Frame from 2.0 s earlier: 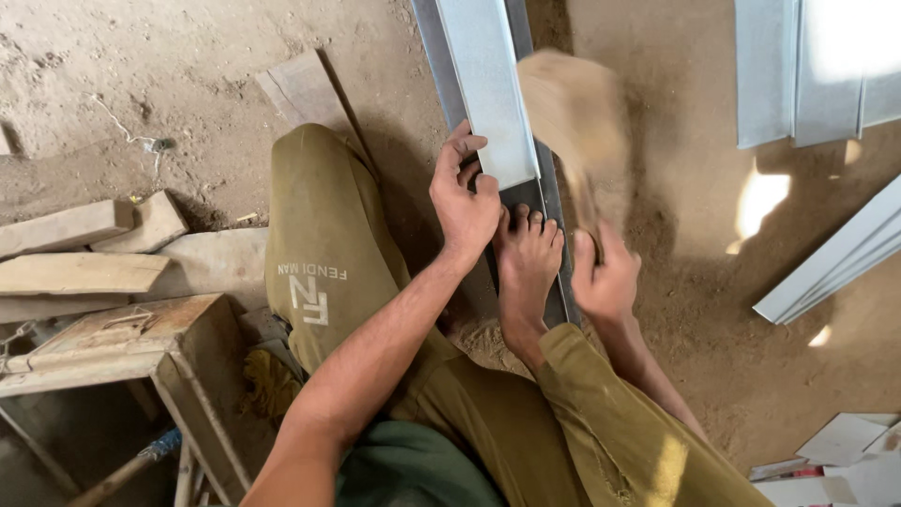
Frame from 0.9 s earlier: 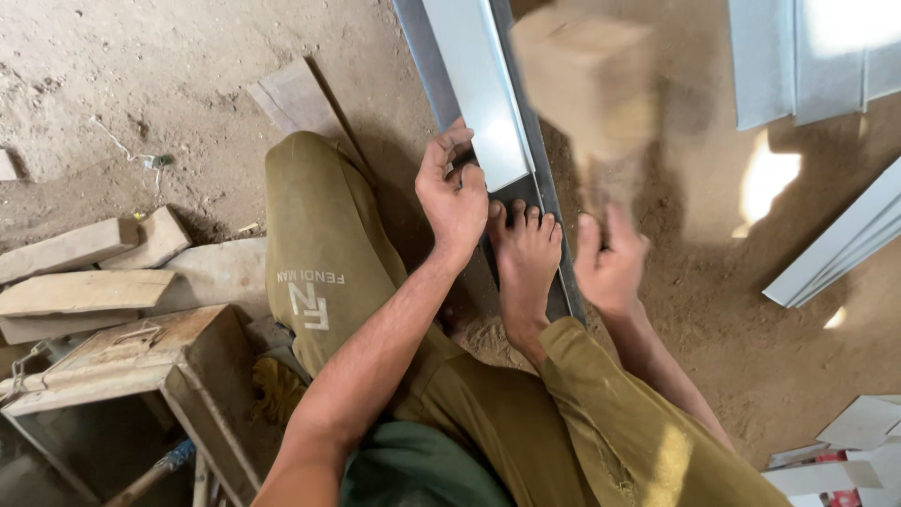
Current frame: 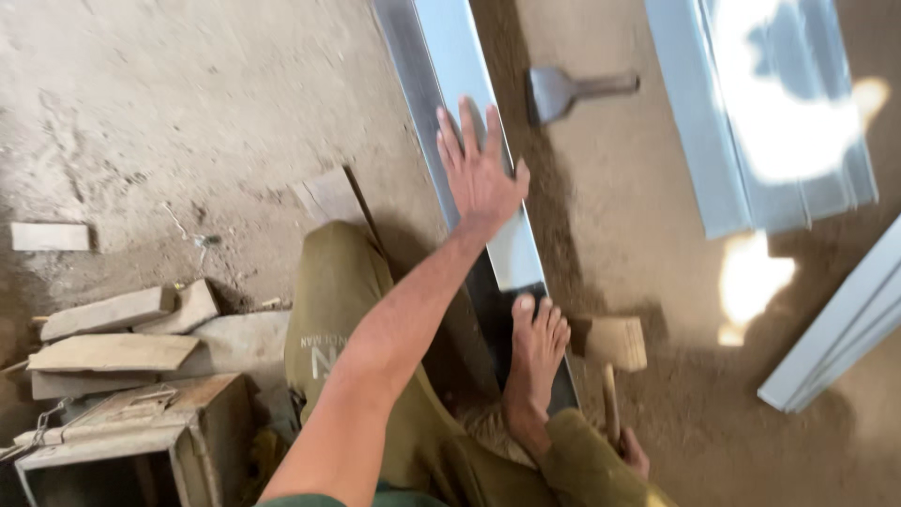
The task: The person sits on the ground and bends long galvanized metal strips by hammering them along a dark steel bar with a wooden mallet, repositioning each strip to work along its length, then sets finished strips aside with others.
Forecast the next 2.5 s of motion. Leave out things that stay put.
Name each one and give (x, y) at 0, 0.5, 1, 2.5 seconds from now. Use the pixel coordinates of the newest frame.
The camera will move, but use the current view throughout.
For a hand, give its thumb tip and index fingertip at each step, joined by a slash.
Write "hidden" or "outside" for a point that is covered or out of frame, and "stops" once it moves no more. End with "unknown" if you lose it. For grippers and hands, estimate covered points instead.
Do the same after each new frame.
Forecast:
wooden mallet: (608, 345) (633, 250) outside outside
galvanized metal strip: (472, 92) (458, 78) (446, 50) (442, 18)
left hand: (519, 165)/(489, 107) outside outside outside
right hand: (580, 408)/(590, 395) (542, 283)/(546, 289) outside outside

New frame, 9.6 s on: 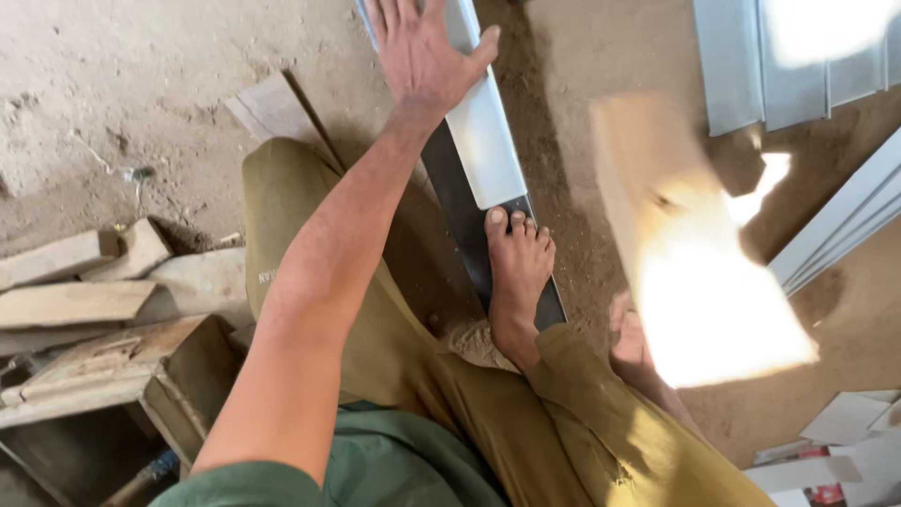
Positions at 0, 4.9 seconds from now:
wooden mallet: (690, 246) outside
galvanized metal strip: (476, 99) outside
left hand: (490, 25)/outside outside
right hand: (625, 300)/(617, 302) outside

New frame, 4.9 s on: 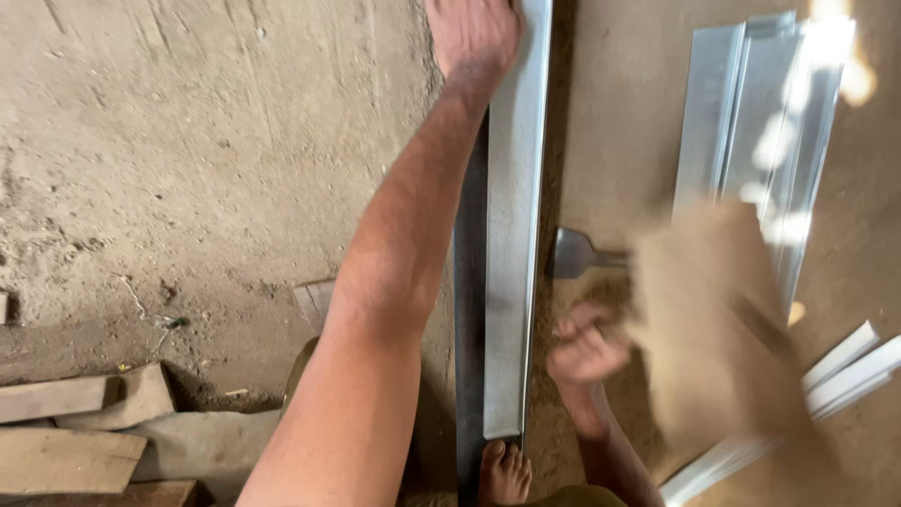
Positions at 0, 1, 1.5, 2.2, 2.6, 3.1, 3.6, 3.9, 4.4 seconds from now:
wooden mallet: (721, 331) outside outside (691, 317) (546, 379) stops
galvanized metal strip: (514, 211) (511, 200) (510, 199) (508, 205) (500, 208) (516, 221) (477, 223) (474, 232) (471, 220)
wide-blade steel chisel: (586, 255) (586, 255) (586, 255) (586, 255) (586, 255) (577, 284) (596, 317) (603, 324) (623, 359)
left hand: outside outside outside outside (537, 200)/(485, 127) (532, 207)/(525, 175) (491, 218)/(481, 179) (484, 229)/(472, 194) (485, 195)/(470, 141)
right hand: (579, 303)/(567, 300) (599, 169)/(582, 192) (649, 142)/(618, 143) (602, 353)/(609, 349) (592, 314)/(614, 303) (591, 304)/(595, 288) (585, 327)/(602, 315) (591, 321)/(610, 313) (626, 326)/(610, 326)

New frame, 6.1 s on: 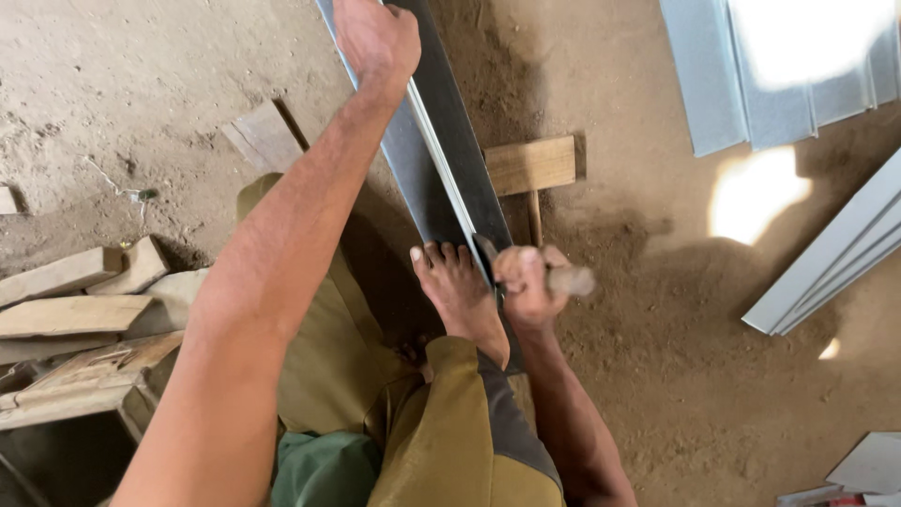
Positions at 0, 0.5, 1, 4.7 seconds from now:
wooden mallet: (531, 166) (531, 166) (531, 166) (547, 179)
galvanized metal strip: (427, 130) (412, 92) (396, 53) hidden
wide-blade steel chisel: (532, 273) (579, 299) (621, 270) (594, 279)
right hand: (540, 266)/(546, 291) (570, 281)/(561, 304) (574, 277)/(592, 261) (543, 284)/(540, 285)

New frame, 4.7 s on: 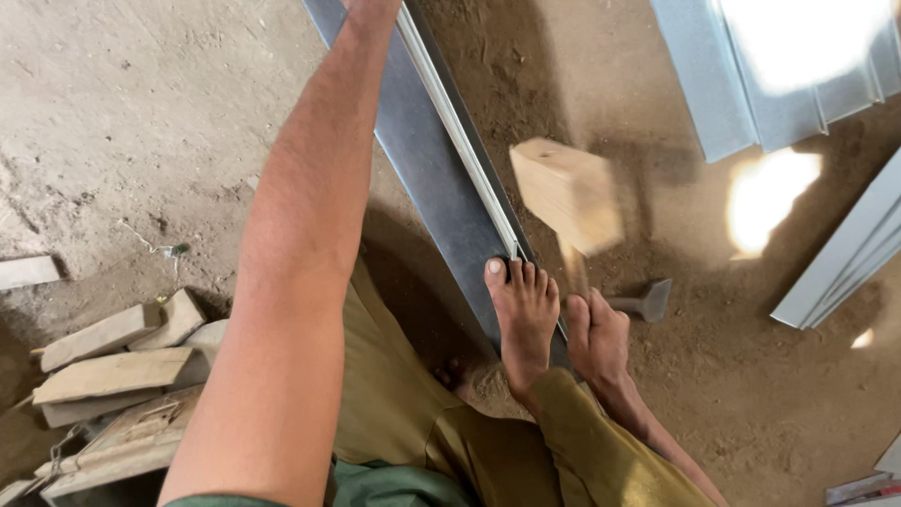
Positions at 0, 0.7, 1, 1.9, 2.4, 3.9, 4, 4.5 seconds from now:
wooden mallet: (566, 197) (559, 144) (501, 92) (598, 94) stops
galvanized metal strip: hidden hidden (440, 100) (421, 71) (365, 23) hidden hidden (440, 149)
wide-blade steel chisel: (642, 303) (642, 303) (642, 303) (642, 303) (651, 313) (670, 361) (669, 371) (619, 328)
right hand: (572, 301)/(569, 301) (544, 232)/(551, 243) (524, 195)/(534, 211) (598, 205)/(627, 181) (592, 298)/(600, 281) (594, 293)/(599, 307) (591, 293)/(597, 307) (575, 290)/(578, 312)

